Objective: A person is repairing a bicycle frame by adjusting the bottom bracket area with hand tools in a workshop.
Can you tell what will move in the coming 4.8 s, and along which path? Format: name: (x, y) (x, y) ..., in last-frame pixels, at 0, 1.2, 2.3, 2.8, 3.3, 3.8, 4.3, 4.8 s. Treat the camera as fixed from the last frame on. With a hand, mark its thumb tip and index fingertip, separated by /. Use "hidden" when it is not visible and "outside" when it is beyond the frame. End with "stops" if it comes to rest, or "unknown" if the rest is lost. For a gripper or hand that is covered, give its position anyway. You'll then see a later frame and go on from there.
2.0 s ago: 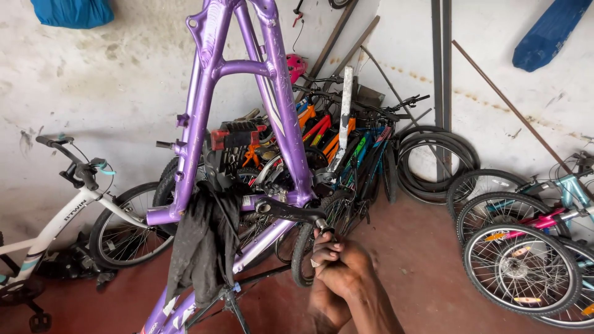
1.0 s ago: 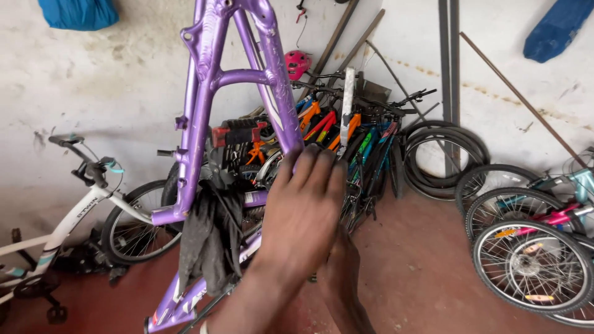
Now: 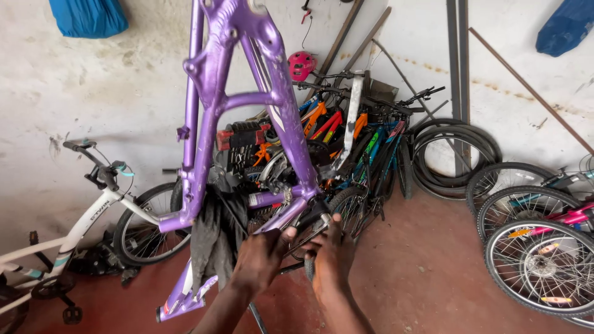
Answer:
black crank arm: (302, 223) (298, 227) (315, 224) (315, 221) (313, 222) (305, 225) (300, 232) (299, 228)
metal socket wrench: (322, 225) (333, 235) (336, 234) (335, 237) (333, 230) (336, 237) (343, 238) (370, 248)
left hand: (291, 232)/(286, 223) (287, 239)/(292, 256) (354, 253)/(307, 230) (356, 258)/(302, 224) (354, 253)/(304, 221) (299, 242)/(298, 228) (301, 247)/(272, 185) (314, 242)/(267, 186)
right hand: (335, 220)/(320, 224) (344, 229)/(329, 222) (348, 230)/(351, 235) (328, 261)/(325, 251) (351, 227)/(344, 223) (342, 233)/(345, 232) (351, 231)/(354, 227) (367, 258)/(351, 262)

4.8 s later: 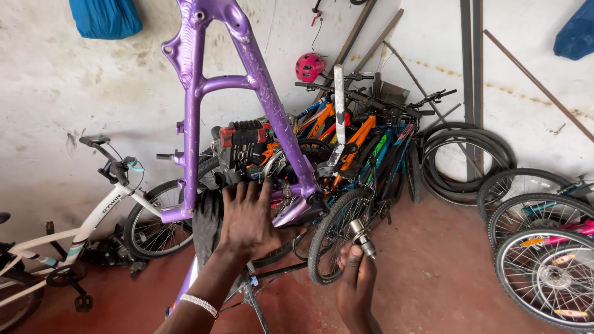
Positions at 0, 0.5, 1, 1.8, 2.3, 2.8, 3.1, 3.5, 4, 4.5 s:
metal socket wrench: (361, 240) (346, 220) (326, 226) (329, 232) (320, 232) (314, 228) (334, 223) (330, 230) (333, 219) (343, 208)
left hand: (306, 232)/(265, 176) (296, 226)/(262, 174) (307, 228)/(265, 178) (299, 231)/(271, 187) (303, 230)/(267, 190) (304, 227)/(265, 191) (304, 229)/(265, 181) stops
right hand: (357, 249)/(342, 253) (345, 233)/(332, 242) (328, 236)/(308, 245) (340, 229)/(340, 225) (318, 236)/(302, 236) (310, 234)/(296, 237) (334, 229)/(322, 238) (328, 230)/(321, 240) (337, 210)/(387, 173) (343, 216)/(326, 221)

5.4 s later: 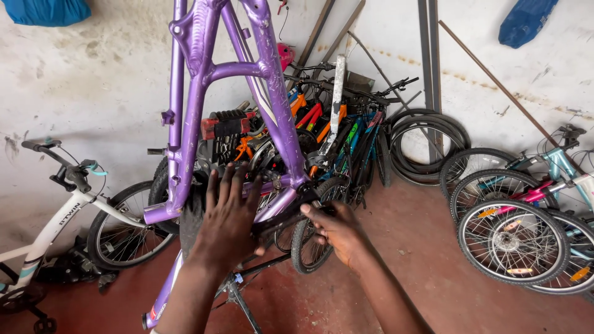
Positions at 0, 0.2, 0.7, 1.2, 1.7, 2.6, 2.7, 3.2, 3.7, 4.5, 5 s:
black crank arm: (281, 218) (289, 213) (307, 202) (293, 206) (286, 212) (276, 215) (283, 214) (291, 215) (315, 217) (322, 269) (313, 267)
metal socket wrench: (320, 210) (321, 211) (318, 223) (305, 217) (298, 219) (315, 221) (315, 219) (309, 237) (328, 248) (337, 251) (321, 248)
left hand: (268, 254)/(258, 178) (303, 223)/(286, 209) (312, 215)/(294, 200) (281, 234)/(257, 226) (277, 220)/(272, 218) (249, 197)/(263, 212) (266, 214)/(266, 218) (277, 224)/(266, 224) (314, 228)/(309, 223) (325, 246)/(333, 235) (311, 230)/(326, 230)
right hand: (304, 207)/(312, 211) (311, 220)/(325, 202) (312, 229)/(318, 206) (313, 229)/(320, 192) (319, 205)/(307, 234) (310, 223)/(307, 211) (307, 229)/(317, 211) (314, 220)/(312, 218) (335, 229)/(325, 228) (350, 233)/(341, 231) (335, 232)/(335, 225)

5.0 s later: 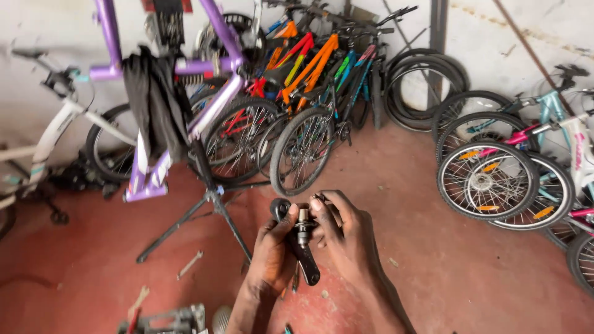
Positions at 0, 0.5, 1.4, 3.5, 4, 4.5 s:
black crank arm: (298, 247) (254, 259) (259, 284) hidden hidden (261, 278)
metal socket wrench: (303, 227) (242, 234) (271, 290) hidden hidden hidden
left hand: (292, 211)/(308, 208) (221, 206)/(232, 210) (264, 263)/(274, 261) unknown
right hand: (314, 210)/(315, 203) (340, 208)/(336, 186) (315, 268)/(307, 258) unknown

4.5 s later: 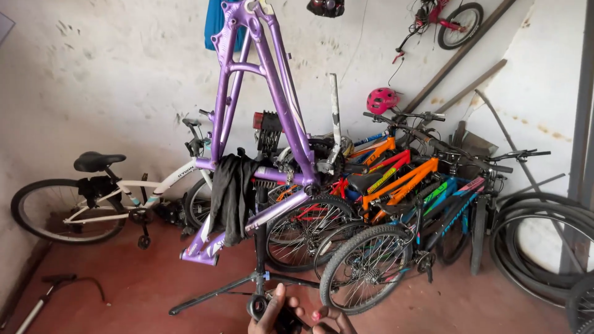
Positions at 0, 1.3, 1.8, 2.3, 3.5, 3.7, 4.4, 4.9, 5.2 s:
black crank arm: (278, 318) (264, 275) (265, 278) (262, 276) (263, 273) (262, 276) (268, 280) (273, 286) (272, 286)
metal socket wrench: hidden (276, 279) (278, 275) (275, 279) (277, 282) (276, 284) (280, 294) hidden hidden
left hand: (277, 294)/(284, 288) (249, 233)/(262, 238) (252, 232)/(259, 238) (249, 234)/(264, 239) (252, 236)/(265, 248) (252, 237)/(263, 246) (259, 250)/(271, 261) (265, 256)/(273, 265) (265, 257)/(270, 262)
right hand: (315, 333)/(316, 318) (326, 269)/(321, 245) (327, 242)/(323, 220) (330, 234)/(332, 214) (301, 246)/(311, 217) (327, 241)/(334, 220) (345, 223)/(334, 209) (340, 230)/(324, 205) (343, 226)/(317, 206)

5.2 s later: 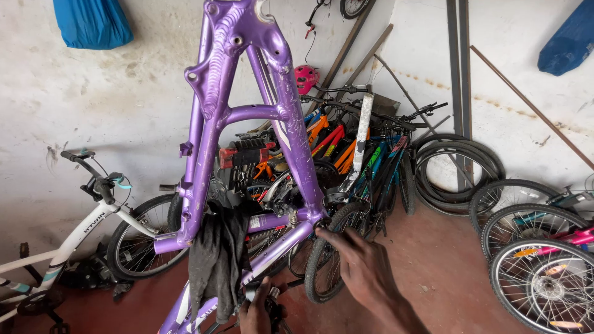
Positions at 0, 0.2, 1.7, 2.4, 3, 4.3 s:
black crank arm: (272, 313) (270, 313) (258, 325) (263, 328) (263, 330) (267, 329)
left hand: (265, 281)/(269, 286) (261, 285)/(267, 287) (248, 301)/(252, 300) (251, 298)/(264, 307) (252, 305)/(255, 307) (256, 303)/(271, 312)
right hand: (346, 249)/(321, 229) (354, 243)/(325, 225) (351, 254)/(326, 250) (341, 246)/(324, 235) (343, 241)/(329, 235) (329, 258)/(331, 234)

